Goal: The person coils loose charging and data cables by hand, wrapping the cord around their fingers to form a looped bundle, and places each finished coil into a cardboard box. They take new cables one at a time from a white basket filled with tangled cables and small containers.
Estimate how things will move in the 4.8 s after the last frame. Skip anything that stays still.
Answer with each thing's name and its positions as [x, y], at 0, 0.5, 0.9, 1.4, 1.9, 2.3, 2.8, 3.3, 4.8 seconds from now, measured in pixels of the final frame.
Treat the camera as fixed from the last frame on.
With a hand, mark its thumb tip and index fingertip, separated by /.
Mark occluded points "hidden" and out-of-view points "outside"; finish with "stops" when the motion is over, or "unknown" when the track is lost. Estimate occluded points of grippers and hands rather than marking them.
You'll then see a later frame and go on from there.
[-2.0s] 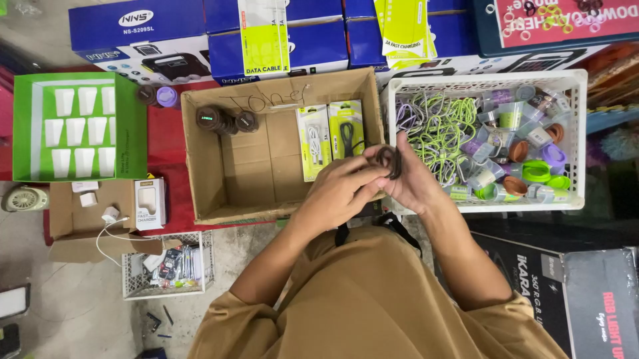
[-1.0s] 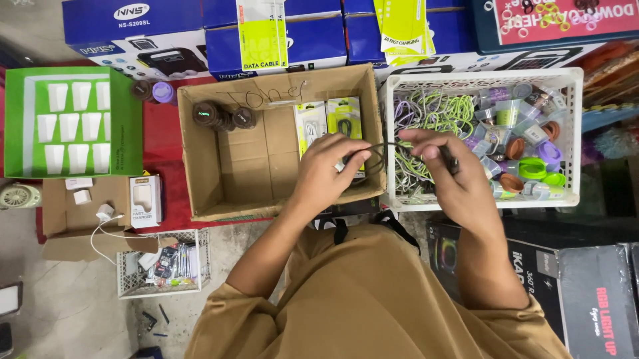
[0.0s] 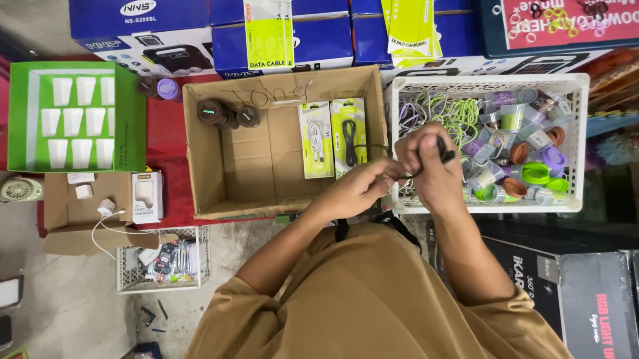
dark brown charging cable: [431, 155] [456, 165] [399, 164] [389, 160] [431, 200] [448, 158] [385, 154] [390, 145] [388, 152]
left hand: [393, 183]/[401, 171] [372, 153]/[375, 143] [386, 181]/[392, 154] [386, 195]/[365, 125] [379, 172]/[383, 164] [360, 155]/[354, 144] [379, 176]/[377, 144] [386, 180]/[359, 136] [380, 178]/[378, 146]
right hand: [431, 139]/[415, 148] [445, 154]/[436, 159] [375, 169]/[378, 148] [366, 158]/[352, 149] [417, 212]/[401, 212] [427, 141]/[414, 127] [390, 138]/[374, 141] [405, 127]/[380, 137] [367, 152]/[369, 151]

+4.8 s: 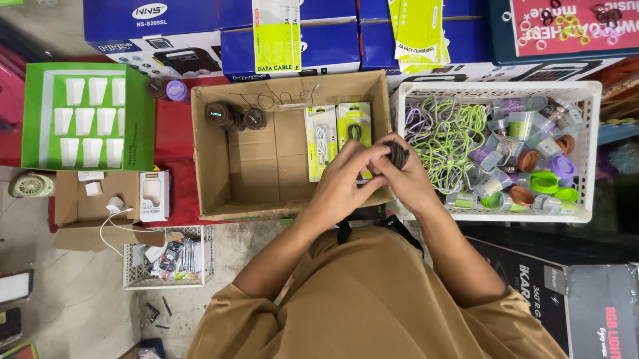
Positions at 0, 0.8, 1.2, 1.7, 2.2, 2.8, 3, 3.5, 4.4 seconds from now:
dark brown charging cable: [394, 156] [382, 162] [382, 162] [385, 164] [387, 164] [374, 166] [367, 169] [368, 177] [417, 163]
left hand: [386, 181]/[385, 149] [372, 178]/[361, 150] [375, 179]/[373, 161] [370, 175]/[374, 160] [369, 172]/[374, 162] [360, 169]/[359, 162] [357, 171]/[354, 166] [363, 172]/[362, 167] [414, 165]/[415, 153]
right hand: [374, 155]/[375, 154] [399, 141]/[378, 143] [397, 143]/[382, 146] [398, 149]/[384, 155] [394, 152]/[380, 159] [392, 163]/[380, 143] [357, 200]/[371, 145] [360, 190]/[365, 159] [413, 174]/[420, 141]

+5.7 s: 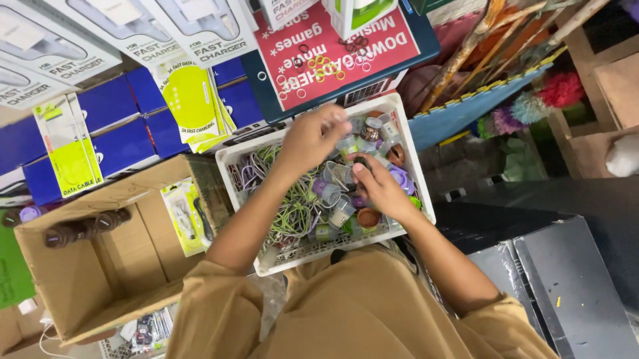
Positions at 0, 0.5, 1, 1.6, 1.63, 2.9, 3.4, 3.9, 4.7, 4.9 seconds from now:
dark brown charging cable: [361, 166] [366, 183] [356, 181] [278, 215] [273, 218] [200, 260] [234, 254] [249, 245] [250, 242] [247, 235]
small dark rubber band: hidden hidden [307, 119] [250, 201] [246, 204] [175, 258] [208, 252] [225, 242] [213, 238] [218, 239]
left hand: [349, 126]/[344, 118] [340, 46]/[332, 38] [324, 104]/[321, 102] [260, 209]/[250, 199] [255, 212]/[244, 202] [190, 259]/[170, 254] [222, 257]/[209, 249] [234, 248]/[221, 239] [215, 245]/[213, 233] [214, 243]/[217, 238]
right hand: [357, 166]/[347, 161] [375, 166]/[347, 169] [356, 181]/[331, 170] [280, 209]/[257, 209] [275, 210]/[252, 208] [194, 275]/[189, 249] [237, 245]/[236, 251] [258, 230]/[251, 241] [247, 237]/[239, 238] [243, 234]/[235, 229]

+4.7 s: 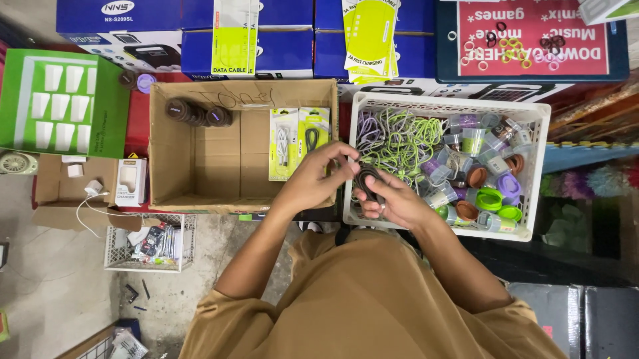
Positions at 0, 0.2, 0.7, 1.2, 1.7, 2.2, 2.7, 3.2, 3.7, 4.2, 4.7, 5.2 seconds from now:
dark brown charging cable: [369, 183] [371, 176] [372, 178] [373, 180] [382, 175] [381, 186] [388, 180] [393, 182] [390, 173] [383, 175] [376, 170] [384, 171]
small dark rubber band: [356, 163] [356, 166] [355, 167] [356, 169] [363, 181] [366, 191] [353, 176] [355, 176] [364, 182] [362, 180] [366, 179] [362, 172]
left hand: [357, 169]/[357, 159] [353, 168]/[354, 166] [352, 171]/[352, 169] [352, 172]/[352, 170] [356, 182]/[361, 182] [359, 196]/[365, 192] [358, 182]/[356, 175] [353, 179]/[352, 177] [360, 188]/[355, 187] [357, 188]/[363, 179] [362, 184]/[364, 173] [360, 184]/[361, 165]
right hand: [370, 178]/[358, 176] [371, 173]/[359, 167] [367, 174]/[363, 171] [362, 178]/[364, 176] [371, 172]/[371, 164] [373, 185]/[368, 182] [380, 177]/[366, 162] [381, 187]/[377, 185] [369, 181]/[377, 165] [368, 181]/[373, 164] [364, 186]/[363, 170] [376, 177]/[366, 167]

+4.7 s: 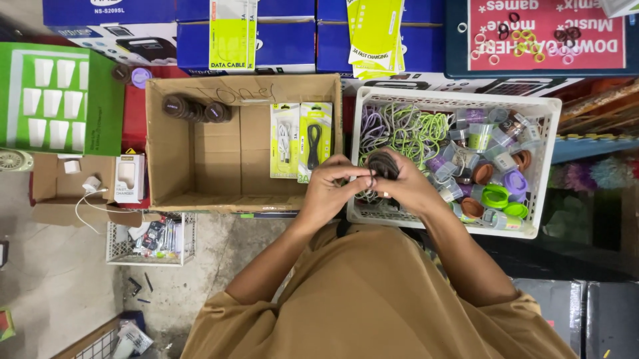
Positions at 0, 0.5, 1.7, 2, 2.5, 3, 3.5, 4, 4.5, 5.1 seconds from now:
dark brown charging cable: [382, 168] [391, 169] [376, 200] [376, 193] [371, 185] [383, 181] [378, 174] [372, 168] [357, 176] [373, 166]
small dark rubber band: [372, 177] [368, 170] [378, 193] [374, 185] [365, 176] hidden hidden hidden hidden hidden
left hand: [369, 182]/[370, 171] [366, 183]/[367, 163] [366, 211]/[378, 190] [368, 201]/[375, 179] [360, 190]/[363, 168] [369, 194]/[366, 168] [369, 182]/[357, 175] [371, 193]/[370, 179] [357, 183]/[357, 162] [368, 195]/[376, 178]
right hand: [370, 184]/[369, 167] [382, 175]/[372, 164] [370, 206]/[361, 209] [368, 197]/[368, 197] [379, 181]/[372, 174] [390, 177]/[382, 173] [388, 166]/[379, 164] [380, 160]/[373, 156] [377, 184]/[372, 163] [389, 167]/[386, 152]

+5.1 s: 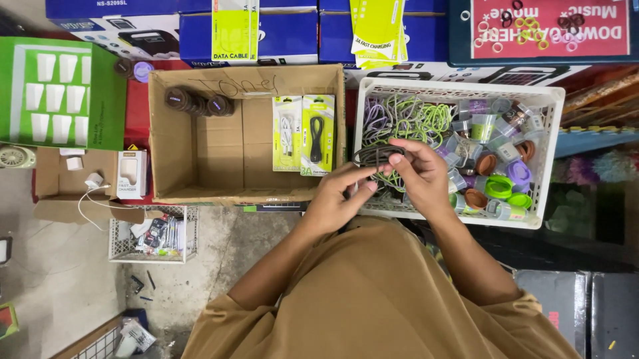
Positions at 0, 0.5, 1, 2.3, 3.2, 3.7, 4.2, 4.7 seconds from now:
dark brown charging cable: [378, 158] [368, 172] [380, 156] [369, 168] [375, 170] stops
left hand: [374, 186]/[382, 169] [356, 176]/[356, 159] [375, 188]/[384, 169] [340, 169]/[353, 166] [356, 186]/[362, 156] [359, 186]/[357, 165] [364, 187]/[355, 163] [366, 189]/[344, 172]
right hand: [394, 158]/[391, 143] [372, 177]/[367, 161] [396, 156]/[394, 141] [395, 165]/[380, 151] [388, 180]/[385, 154] [383, 179]/[379, 161] [385, 184]/[385, 154] [384, 185]/[382, 160]

